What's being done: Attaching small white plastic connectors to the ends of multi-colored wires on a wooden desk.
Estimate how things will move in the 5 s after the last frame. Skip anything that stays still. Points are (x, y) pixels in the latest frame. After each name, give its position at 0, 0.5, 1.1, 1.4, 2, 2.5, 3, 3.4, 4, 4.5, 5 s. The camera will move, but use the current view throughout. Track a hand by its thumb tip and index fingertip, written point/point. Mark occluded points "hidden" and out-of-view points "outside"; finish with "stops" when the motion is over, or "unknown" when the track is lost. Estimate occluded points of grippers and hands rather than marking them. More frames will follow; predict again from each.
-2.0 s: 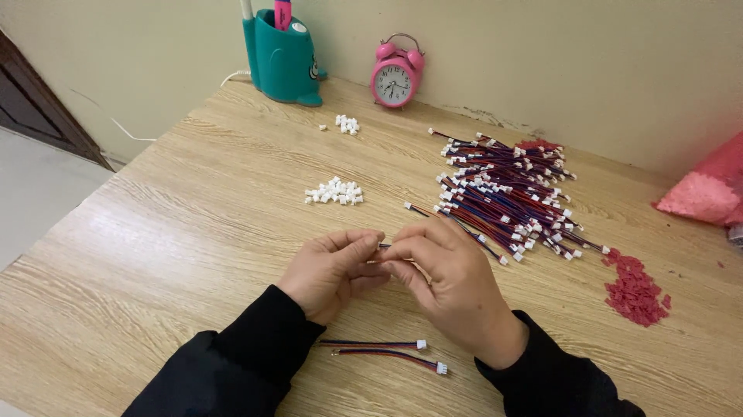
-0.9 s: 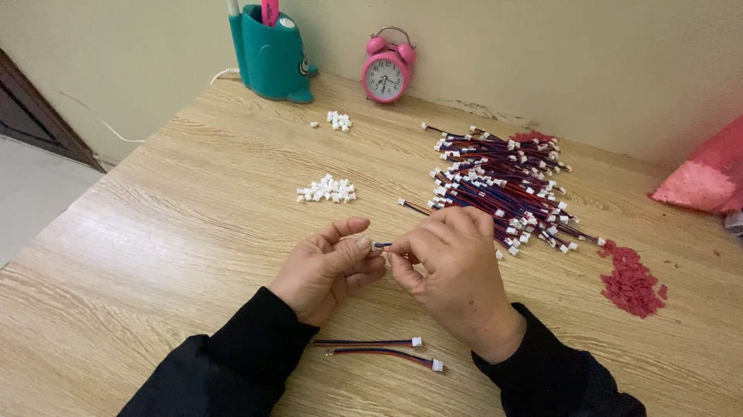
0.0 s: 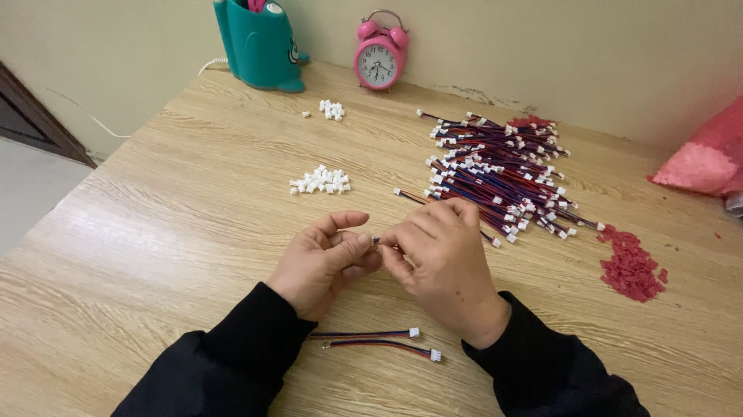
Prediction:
multi-colored wire with white connectors: (382, 242) (435, 217) (447, 226) stops
multi-colored wire with white connectors: (366, 335) (366, 335) (380, 330) (399, 312) (400, 289) (375, 282) (367, 257) (361, 254) (361, 264) (377, 252) (376, 258)
left hand: (364, 239)/(360, 221) (383, 322)/(383, 288) (371, 360)/(365, 288) (408, 307)/(398, 270) (387, 277)/(387, 278) (366, 275)/(369, 274) (358, 256)/(358, 245) (353, 247)/(357, 250) (354, 258)/(357, 265) (333, 189)/(335, 184) (347, 195)/(340, 198)
right hand: (379, 241)/(388, 248) (436, 230)/(431, 224) (411, 321)/(413, 318) (428, 301)/(424, 305) (433, 278)/(432, 280) (390, 276)/(386, 266) (383, 255)/(384, 264) (375, 252)/(373, 259) (372, 263)/(377, 272) (379, 254)/(386, 266) (377, 259)/(385, 271)

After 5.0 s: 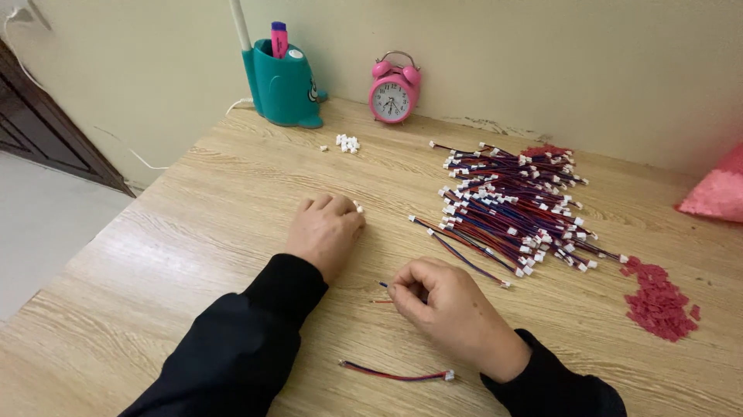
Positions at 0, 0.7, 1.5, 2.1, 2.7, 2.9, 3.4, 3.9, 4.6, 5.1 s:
small white plastic connector: hidden (367, 284) (376, 292) (381, 295) (380, 295) (379, 294) (381, 301) stops
left hand: (364, 225)/(358, 227) (369, 290)/(369, 273) (369, 295)/(370, 279) (371, 298)/(371, 285) (370, 297)/(369, 282) (370, 295)/(370, 281) (374, 304)/(373, 287) (375, 301)/(372, 281) (379, 305)/(378, 286) (382, 307)/(378, 280)
right hand: (393, 290)/(400, 302) (396, 295)/(404, 308) (400, 297)/(402, 303) (401, 296)/(407, 302) (400, 297)/(404, 302) (399, 297)/(404, 300) (401, 303)/(407, 309) (402, 300)/(403, 308) (402, 304)/(407, 314) (393, 301)/(397, 308)

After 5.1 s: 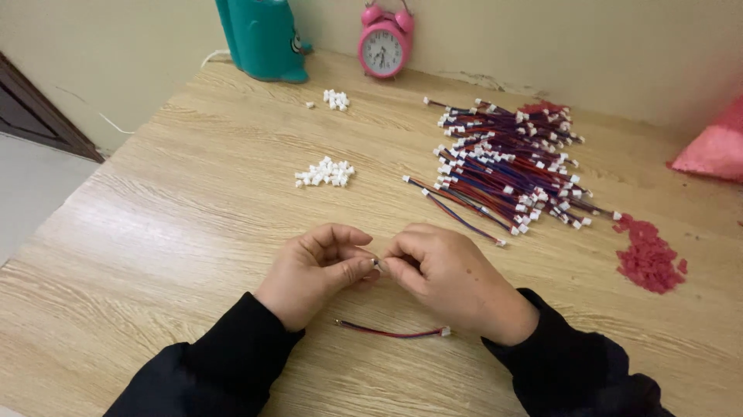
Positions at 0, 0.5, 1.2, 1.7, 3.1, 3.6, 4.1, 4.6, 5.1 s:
multi-colored wire with white connectors: (380, 264) (367, 247) (373, 249) (375, 251) (462, 238) stops
multi-colored wire with white connectors: (394, 335) (394, 335) (394, 335) (394, 335) (412, 326) (430, 309) (391, 280) (379, 257) (371, 260)
small white plastic connector: (374, 262) (367, 245) (370, 251) (371, 251) (423, 214) stops
left hand: (374, 268)/(369, 242) (356, 247)/(354, 228) (361, 254)/(361, 233) (360, 255)/(359, 232) (413, 344)/(407, 310) (422, 308)/(420, 316) (363, 279)/(367, 276) (360, 263)/(363, 248) (358, 257)/(359, 257)
right hand: (386, 261)/(390, 268) (367, 267)/(356, 267) (385, 254)/(389, 255) (388, 253)/(391, 257) (436, 327)/(443, 322) (432, 318)/(433, 314) (417, 276)/(410, 263) (391, 253)/(392, 262) (385, 260)/(381, 266)

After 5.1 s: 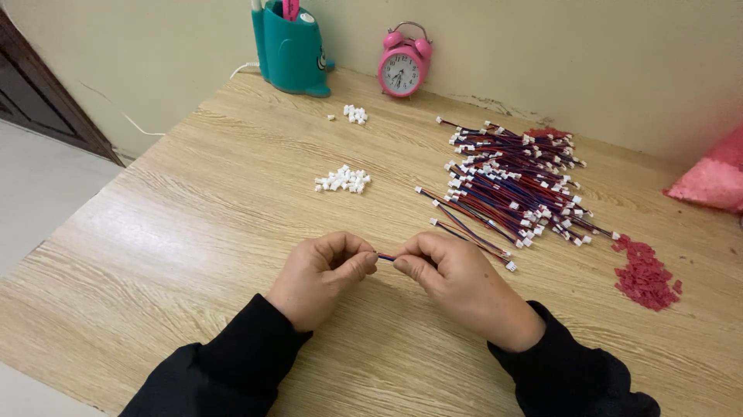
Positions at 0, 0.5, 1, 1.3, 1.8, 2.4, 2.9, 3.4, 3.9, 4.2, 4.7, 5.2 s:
multi-colored wire with white connectors: (387, 258) (385, 261) (395, 252) (394, 252) (396, 261) (396, 263) (396, 264) (400, 269) (400, 276) (397, 273) (395, 266) (392, 264)
small white plastic connector: hidden hidden hidden hidden (380, 256) (381, 257) (381, 262) (384, 267) (386, 274) (386, 273) (386, 264) (387, 262)
left hand: (373, 256)/(373, 258) (372, 258)/(369, 266) (362, 189)/(362, 189) (360, 188)/(353, 193) (375, 260)/(378, 250) (374, 258)/(382, 248) (375, 262)/(384, 252) (377, 267)/(384, 258) (379, 274)/(388, 265) (378, 272)/(385, 263) (381, 263)/(386, 256) (381, 261)/(387, 256)
right hand: (399, 258)/(395, 264) (389, 263)/(397, 273) (399, 251)/(399, 262) (401, 252)/(401, 261) (406, 261)/(407, 273) (402, 266)/(408, 269) (406, 267)/(410, 270) (410, 274)/(420, 278) (409, 278)/(421, 282) (404, 272)/(413, 277) (400, 268)/(406, 272) (398, 263)/(400, 268)

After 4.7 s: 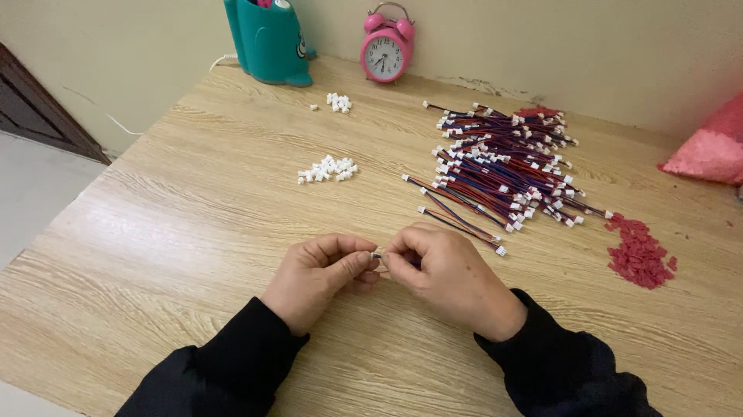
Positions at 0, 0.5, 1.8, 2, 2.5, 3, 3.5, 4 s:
multi-colored wire with white connectors: (381, 258) (378, 256) (374, 247) (374, 247) (372, 254) (368, 250) (441, 241) (457, 233)
small white plastic connector: (373, 256) (373, 254) (363, 248) (363, 249) (365, 254) (361, 248) (403, 237) (416, 219)
left hand: (367, 256)/(373, 248) (367, 253)/(374, 247) (357, 248)/(364, 241) (357, 250)/(364, 241) (360, 254)/(368, 249) (355, 250)/(360, 246) (401, 237)/(403, 234) (368, 181)/(304, 120)
right hand: (385, 260)/(391, 264) (382, 256)/(385, 261) (382, 251)/(385, 254) (384, 249)/(384, 253) (379, 251)/(378, 257) (375, 251)/(380, 251) (475, 257)/(477, 232) (504, 263)/(520, 218)

